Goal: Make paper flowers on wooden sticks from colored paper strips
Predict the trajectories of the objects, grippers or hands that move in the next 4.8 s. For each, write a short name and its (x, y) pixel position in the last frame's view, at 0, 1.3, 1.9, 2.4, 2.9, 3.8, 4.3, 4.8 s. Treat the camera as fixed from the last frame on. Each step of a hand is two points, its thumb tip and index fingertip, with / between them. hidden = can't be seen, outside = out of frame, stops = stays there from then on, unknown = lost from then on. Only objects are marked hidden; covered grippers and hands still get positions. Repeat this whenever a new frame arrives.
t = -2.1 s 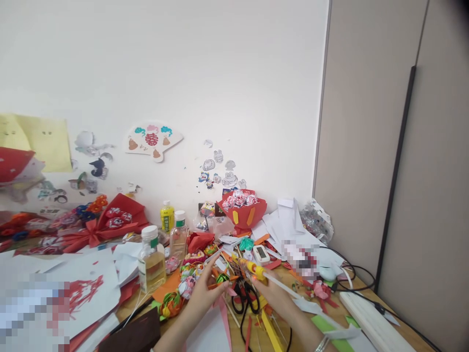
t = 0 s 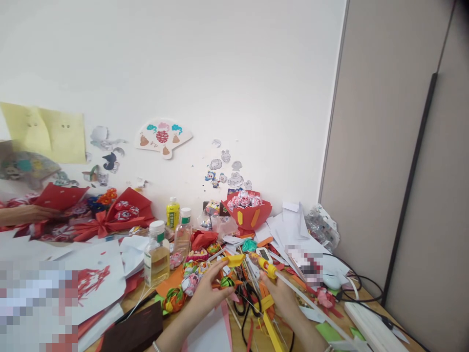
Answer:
yellow hot glue gun: (265, 265) (260, 268) (263, 268) (264, 269) (265, 269) (271, 268) (275, 267) (275, 266)
folded yellow paper strip: (235, 261) (232, 262) (233, 262) (233, 262) (234, 262) (242, 266) (250, 277) (252, 280)
left hand: (232, 286)/(229, 262) (231, 287)/(231, 262) (231, 288)/(230, 262) (230, 288)/(230, 261) (231, 289)/(230, 262) (237, 296)/(236, 267) (243, 314)/(244, 279) (235, 292)/(234, 284)
right hand: (261, 269)/(258, 263) (257, 275)/(253, 283) (259, 273)/(254, 282) (259, 275)/(254, 282) (259, 275)/(253, 276) unknown

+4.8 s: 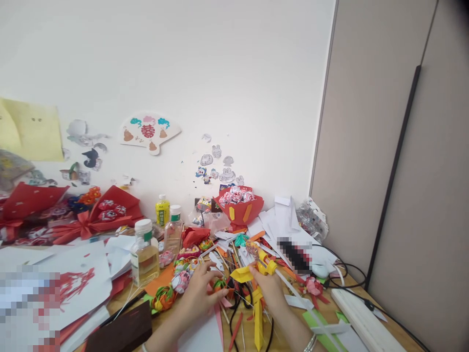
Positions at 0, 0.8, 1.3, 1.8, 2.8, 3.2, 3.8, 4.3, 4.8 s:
yellow hot glue gun: (265, 260) (254, 267) (242, 282) (241, 283) (241, 283) (250, 280) (247, 283) (242, 285) (242, 282)
folded yellow paper strip: (243, 275) (229, 274) (221, 265) stops
left hand: (226, 288)/(225, 279) (222, 271)/(223, 281) (215, 265)/(216, 277) stops
right hand: (250, 264)/(252, 262) (245, 269)/(243, 267) (235, 285)/(237, 290) (233, 288)/(236, 290) (235, 287)/(236, 290) (239, 281)/(237, 277) (238, 285)/(237, 282) (234, 289)/(234, 289) (234, 286)/(235, 287)

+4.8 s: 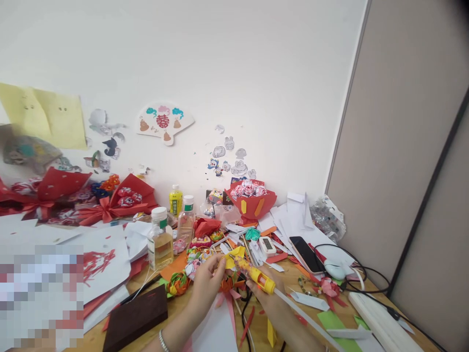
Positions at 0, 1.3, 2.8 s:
yellow hot glue gun: (256, 276) (270, 265) (268, 264)
folded yellow paper strip: (234, 257) (245, 273) (244, 276)
left hand: (226, 258)/(229, 266) (241, 264)/(239, 273) (227, 256)/(229, 271)
right hand: (248, 278)/(248, 280) (255, 268)/(256, 263) (255, 269)/(255, 264)

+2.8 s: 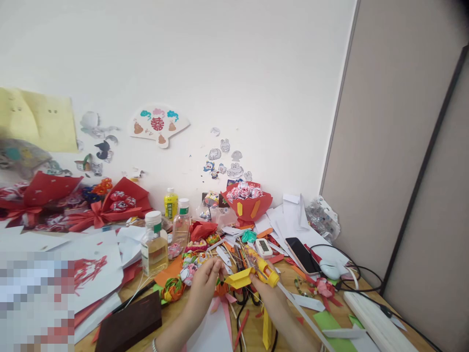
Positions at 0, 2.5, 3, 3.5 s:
left hand: (223, 260)/(225, 275) (231, 270)/(228, 278) (231, 266)/(228, 274) (231, 265)/(231, 273)

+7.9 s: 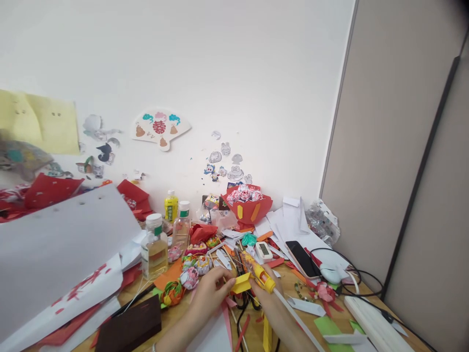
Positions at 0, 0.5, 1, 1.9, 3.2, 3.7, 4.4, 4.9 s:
folded yellow paper strip: (241, 284) (240, 284) (239, 285) (235, 286) (243, 274) stops
left hand: (237, 277)/(233, 286) (237, 277)/(234, 287) (238, 281)/(234, 289) (229, 273)/(231, 284) (221, 261)/(218, 269) (222, 260)/(217, 276) (226, 264)/(219, 272) (229, 267)/(221, 275)
right hand: (250, 276)/(254, 279) (250, 277)/(254, 280) (250, 276)/(252, 279) (248, 280)/(250, 285) (255, 271)/(255, 268) stops

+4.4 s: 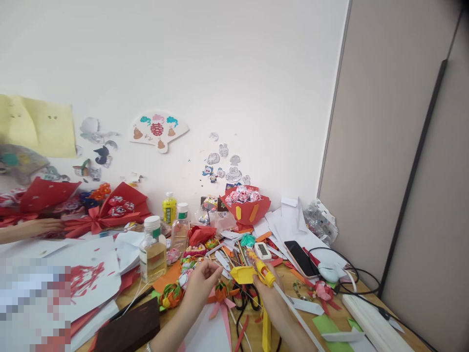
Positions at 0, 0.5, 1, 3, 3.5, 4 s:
left hand: (225, 265)/(218, 274) (227, 268)/(220, 276) (227, 270)/(222, 277) (226, 279)/(217, 287) stops

